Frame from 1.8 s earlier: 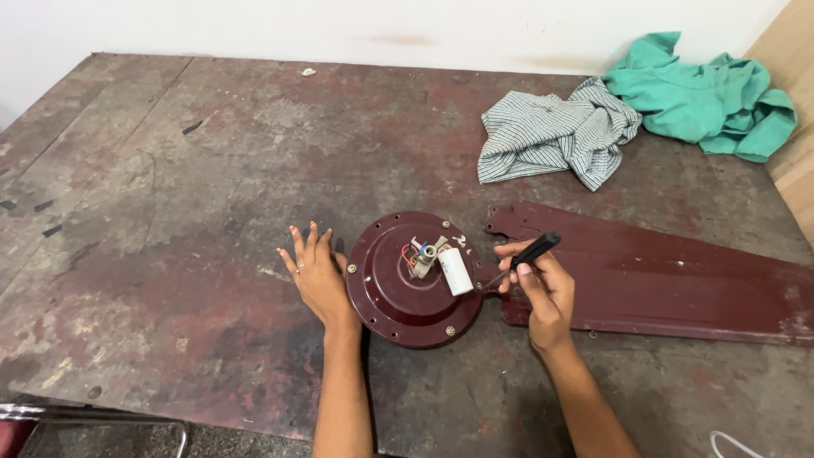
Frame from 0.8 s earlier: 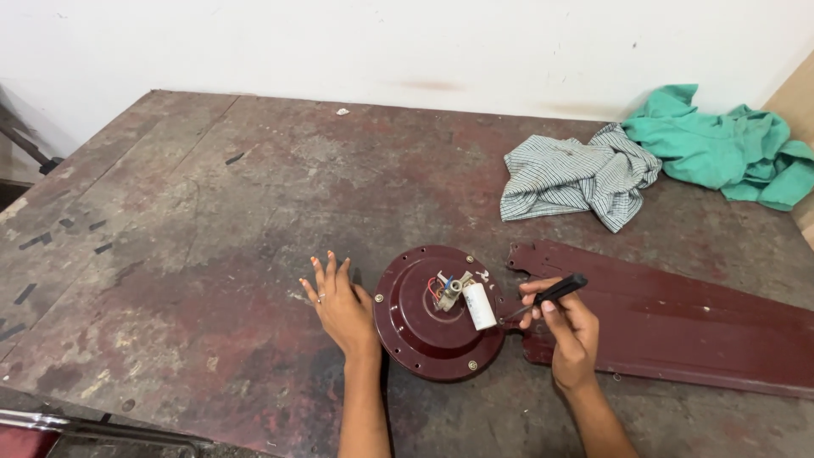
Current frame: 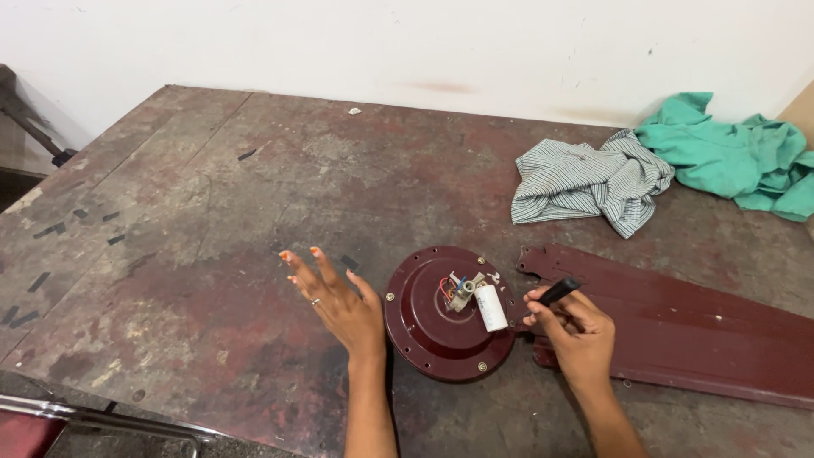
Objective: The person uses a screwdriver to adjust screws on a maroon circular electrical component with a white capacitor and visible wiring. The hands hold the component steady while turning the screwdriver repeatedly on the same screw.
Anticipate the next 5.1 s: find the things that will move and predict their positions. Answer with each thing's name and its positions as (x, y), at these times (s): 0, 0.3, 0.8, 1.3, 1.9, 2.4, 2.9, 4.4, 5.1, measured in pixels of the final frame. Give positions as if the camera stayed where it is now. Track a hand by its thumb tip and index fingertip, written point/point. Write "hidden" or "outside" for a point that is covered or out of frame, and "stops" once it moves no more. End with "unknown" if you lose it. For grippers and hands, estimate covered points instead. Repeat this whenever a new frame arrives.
black-handled screwdriver: (547, 299) (552, 299) (542, 295) (547, 294) (563, 294) (555, 292) (556, 293) (557, 305) (554, 294)
left hand: (346, 272)/(313, 250) (345, 277)/(310, 244) (346, 277)/(310, 243) (347, 279)/(310, 242) (348, 272)/(310, 267) (354, 269)/(316, 260) (366, 269)/(370, 292) (372, 268)/(374, 294) (372, 268)/(374, 294)
right hand: (538, 303)/(536, 292) (538, 301)/(540, 289) (535, 305)/(535, 286) (538, 304)/(542, 293) (549, 295)/(557, 286) (544, 297)/(542, 279) (540, 300)/(541, 280) (547, 305)/(538, 285) (541, 298)/(549, 287)

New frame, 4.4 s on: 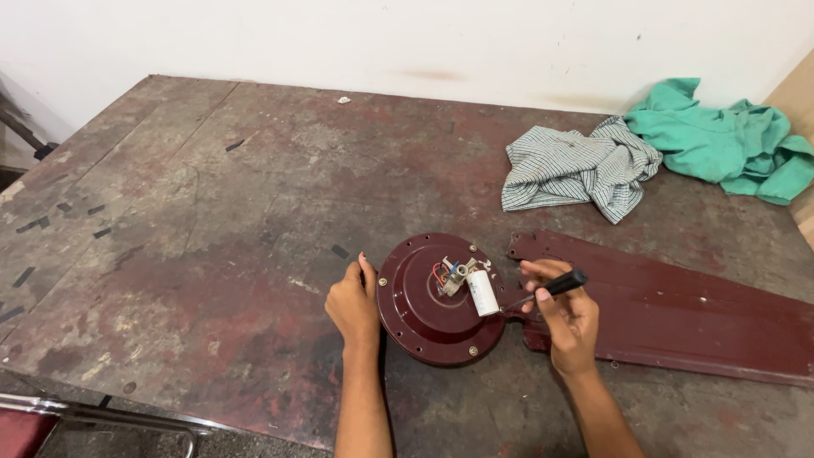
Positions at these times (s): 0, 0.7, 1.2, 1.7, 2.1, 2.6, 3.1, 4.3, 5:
black-handled screwdriver: (548, 290) (545, 279) (560, 274) (554, 281) (545, 279) (545, 281) (543, 272) (540, 270) (548, 279)
left hand: (364, 256)/(366, 282) (364, 256)/(366, 282) (365, 256)/(366, 280) (364, 255)/(365, 280) (363, 254)/(373, 256) (364, 254)/(374, 258) (359, 253)/(357, 283) (355, 256)/(351, 283) (371, 262)/(362, 281)
right hand: (538, 290)/(530, 270) (533, 283)/(540, 272) (554, 282)/(555, 264) (554, 285)/(545, 267) (539, 284)/(536, 269) (533, 285)/(536, 273) (535, 282)/(535, 267) (535, 281)/(528, 265) (545, 284)/(538, 272)

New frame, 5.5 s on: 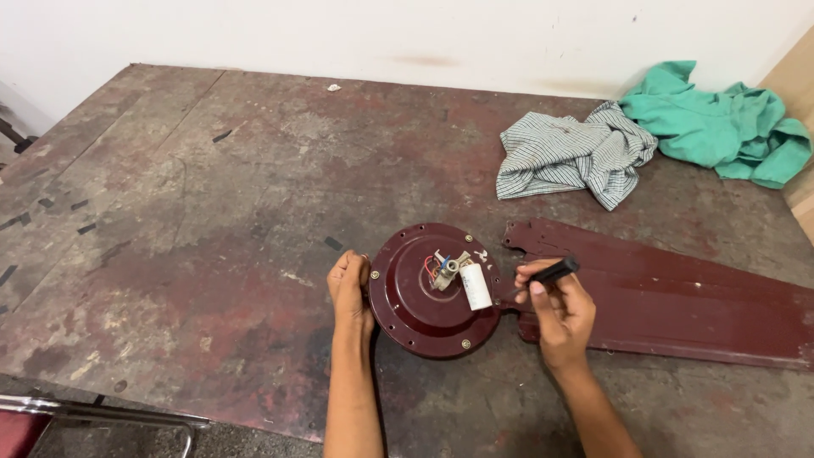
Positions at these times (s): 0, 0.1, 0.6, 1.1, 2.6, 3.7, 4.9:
right hand: (536, 281)/(528, 271) (541, 280)/(534, 266) (548, 283)/(533, 256) (533, 280)/(525, 263) (557, 280)/(535, 260) (532, 277)/(524, 264) (526, 280)/(527, 264)

